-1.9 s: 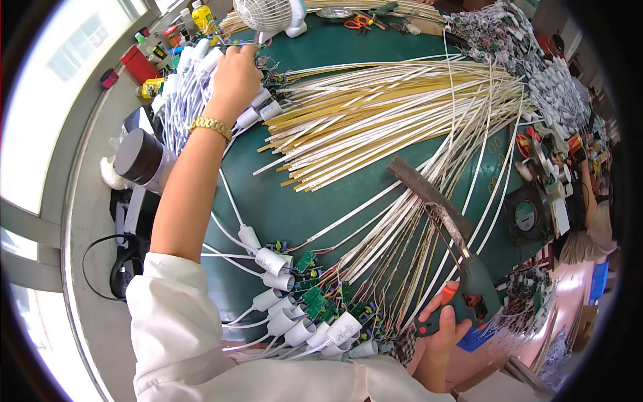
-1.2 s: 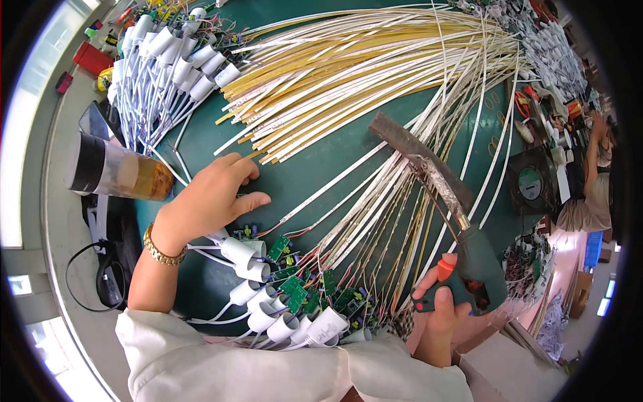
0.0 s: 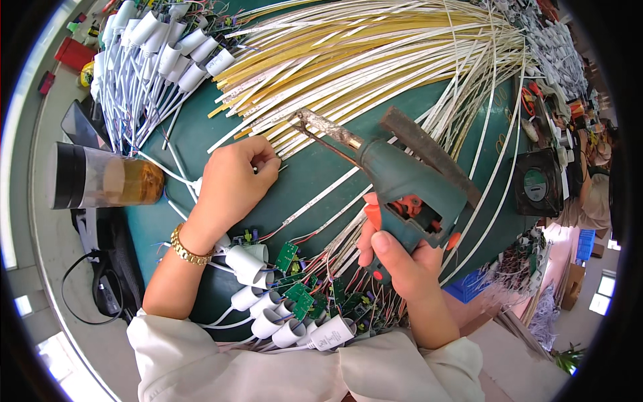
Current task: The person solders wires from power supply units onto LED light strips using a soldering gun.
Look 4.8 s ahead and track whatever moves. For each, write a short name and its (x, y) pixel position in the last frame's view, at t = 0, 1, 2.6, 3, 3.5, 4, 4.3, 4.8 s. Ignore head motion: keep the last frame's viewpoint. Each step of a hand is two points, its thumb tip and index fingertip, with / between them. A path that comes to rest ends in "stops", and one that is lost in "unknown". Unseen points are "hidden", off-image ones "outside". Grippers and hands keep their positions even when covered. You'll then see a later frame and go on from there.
green soldering gun: (402, 183) (398, 206) (373, 233) (360, 235) (395, 225) (390, 223) (393, 222) (396, 220)
left hand: (274, 163)/(266, 164) (270, 165)/(266, 165) (268, 167)/(264, 167) (267, 167)/(263, 169) (268, 167)/(264, 169) (268, 168)/(265, 168) (269, 168)/(266, 169) (267, 181)/(263, 167)
right hand: (375, 237)/(372, 198) (365, 260)/(367, 237) (350, 278)/(351, 245) (349, 282)/(348, 246) (358, 280)/(359, 254) (359, 266)/(363, 249) (364, 264)/(368, 254) (368, 262)/(374, 231)

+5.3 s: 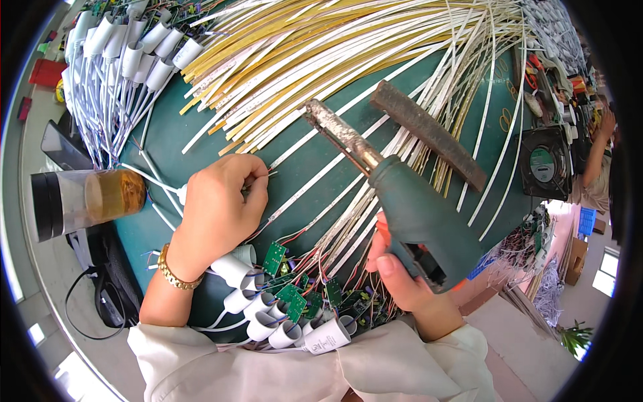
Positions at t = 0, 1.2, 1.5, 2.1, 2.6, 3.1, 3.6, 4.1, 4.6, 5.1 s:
green soldering gun: (413, 208) (378, 239) (373, 239) (403, 239) (482, 244) (523, 274) (499, 270) (509, 269) (505, 254) (498, 257)
power supply unit with white cap and cable: (184, 194) (184, 191) (184, 190) (182, 193) (183, 199) (164, 211) (227, 254) (206, 269) stops
white LED strip: (366, 94) (363, 96) (363, 95) (366, 90) (364, 88) (352, 86) (378, 117) (370, 104) stops
left hand: (259, 183)/(258, 178) (261, 172)/(257, 172) (260, 173)/(256, 174) (262, 172)/(256, 172) (262, 166)/(256, 168) (241, 180)/(229, 157) (286, 220)/(275, 215) (209, 122)/(208, 118) (180, 178)/(170, 175) (164, 27)/(169, 18)
right hand: (371, 265)/(375, 229) (363, 295)/(356, 262) (360, 291)/(355, 256) (373, 289)/(377, 273) (448, 296)/(445, 250) (484, 303)/(493, 267) (465, 296)/(473, 264) (477, 289)/(487, 261) (470, 278)/(479, 244) (466, 280)/(473, 250)

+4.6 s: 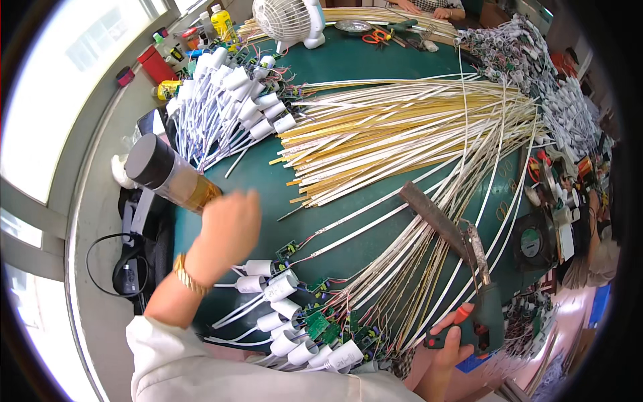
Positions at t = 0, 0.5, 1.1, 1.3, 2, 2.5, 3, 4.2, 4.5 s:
green soldering gun: (488, 309) (483, 313) (465, 311) (453, 309) (438, 302) (442, 303) (441, 280) (381, 266) (376, 266)
power supply unit with white cap and cable: hidden (266, 108) (254, 206) (260, 196) (269, 198) (262, 194) (255, 209) stops
left hand: (254, 205)/(249, 200) (284, 100)/(288, 95) (319, 213)/(314, 208) (322, 208)/(319, 199) (319, 231)/(329, 216) (311, 224)/(311, 216) (311, 217)/(310, 212) (310, 217)/(308, 215) (310, 217)/(307, 217)
right hand: (456, 327)/(467, 303) (453, 331)/(462, 309) (428, 333)/(440, 301) (418, 330)/(428, 305) (403, 328)/(417, 298) (407, 326)/(412, 315) (407, 311)/(412, 280) (360, 303)/(365, 290) (358, 304)/(365, 278)

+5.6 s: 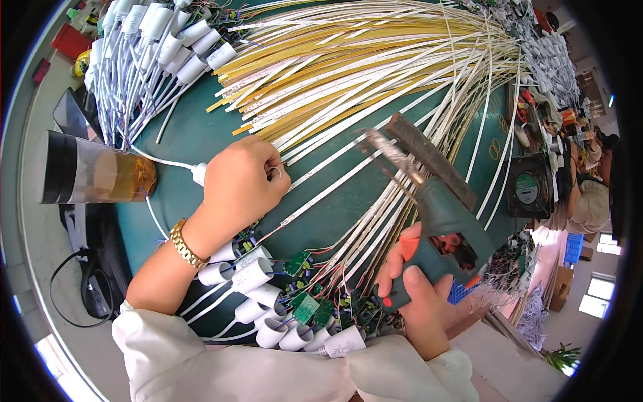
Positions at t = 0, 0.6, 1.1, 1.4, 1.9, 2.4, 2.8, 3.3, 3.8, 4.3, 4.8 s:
green soldering gun: (446, 219) (409, 222) (412, 227) (400, 235) (388, 235) (380, 239) (392, 244) (400, 218) (401, 218) (410, 218) (394, 222)
right hand: (409, 274)/(411, 230) (370, 269)/(366, 257) (369, 278)/(368, 257) (366, 287)/(367, 247) (360, 282)/(362, 255) (350, 285)/(358, 272) (358, 287)/(363, 262) (382, 262)/(372, 242) (383, 256)/(373, 254) (381, 266)/(375, 236) (372, 268)/(364, 238)

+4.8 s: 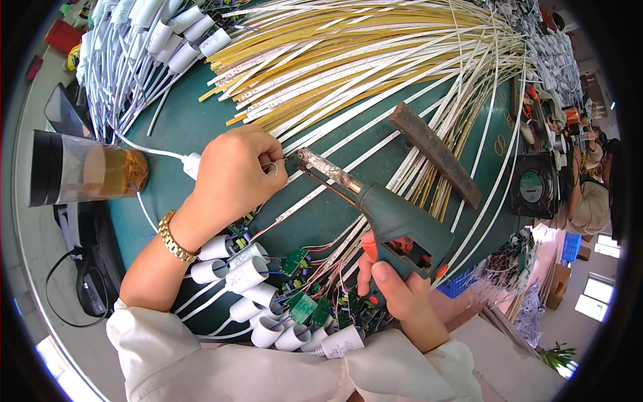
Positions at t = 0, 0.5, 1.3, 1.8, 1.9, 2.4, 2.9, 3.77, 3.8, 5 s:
green soldering gun: (398, 219) (502, 230) hidden (605, 158) (605, 158) (588, 152) (496, 168) (449, 185) (451, 186) (385, 243)
left hand: (275, 164)/(273, 162) (267, 162)/(266, 160) (258, 158)/(255, 157) (267, 157)/(265, 149) (264, 155)/(262, 151) (256, 157)/(254, 156) (272, 165)/(271, 160) (266, 167)/(267, 163) (266, 169)/(268, 165) (268, 174)/(266, 170)
right hand: (374, 268)/(365, 236) (471, 275)/(464, 233) (613, 205)/(610, 195) (595, 154)/(589, 153) (592, 153)/(588, 151) (578, 151)/(576, 159) (482, 215)/(460, 178) (413, 226)/(416, 192) (414, 226)/(416, 192) (364, 282)/(363, 263)

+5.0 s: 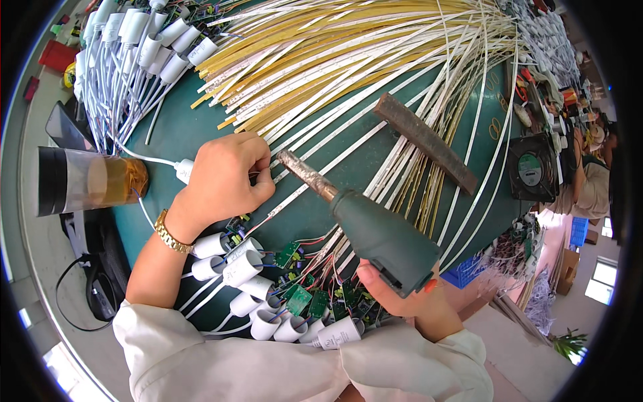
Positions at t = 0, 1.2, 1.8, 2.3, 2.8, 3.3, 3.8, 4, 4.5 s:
green soldering gun: (376, 233) (406, 226) (422, 218) (420, 219) (401, 219) (370, 221) (386, 222) (403, 211) (410, 204)
right hand: (358, 273)/(355, 254) (371, 267)/(374, 236) (390, 265)/(393, 246) (393, 263)/(393, 230) (377, 264)/(375, 235) (352, 264)/(359, 248) (361, 266)/(366, 248) (376, 253)/(378, 224) (380, 250)/(383, 232)

